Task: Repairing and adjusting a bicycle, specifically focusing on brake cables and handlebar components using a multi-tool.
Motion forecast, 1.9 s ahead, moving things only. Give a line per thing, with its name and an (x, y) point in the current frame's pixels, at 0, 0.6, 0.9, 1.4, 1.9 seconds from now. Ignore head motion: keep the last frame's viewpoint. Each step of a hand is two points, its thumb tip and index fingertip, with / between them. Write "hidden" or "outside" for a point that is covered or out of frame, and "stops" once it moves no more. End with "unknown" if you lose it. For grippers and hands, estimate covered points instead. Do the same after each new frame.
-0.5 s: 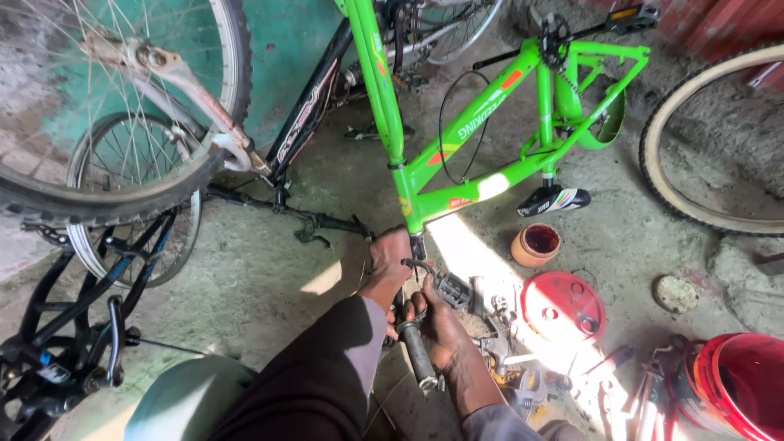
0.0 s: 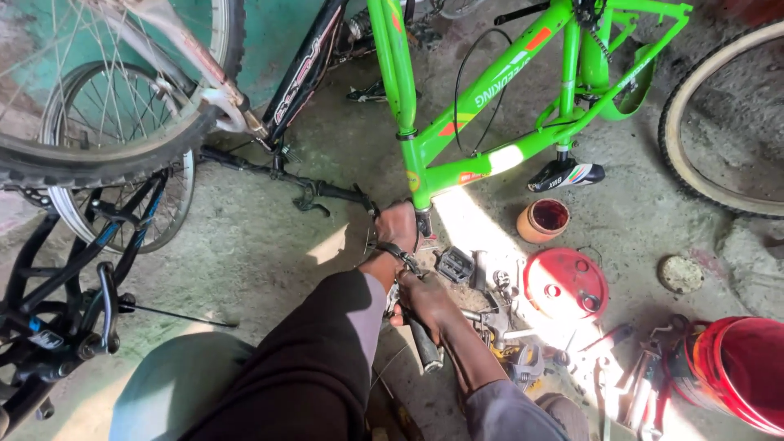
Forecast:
black handlebar grip: (423, 339) (421, 349) (430, 335) (445, 360) (452, 419)
black brake lever with cable: (404, 260) (396, 268) (435, 281) (446, 276) (439, 323)
left hand: (406, 221)/(408, 222) (413, 244)/(407, 232) (409, 247)/(402, 240) (411, 219)/(412, 214) (414, 210)/(416, 205)
right hand: (401, 268)/(410, 293) (394, 284)/(401, 301) (429, 286)/(436, 305) (442, 292)/(452, 316) (431, 329)/(435, 350)

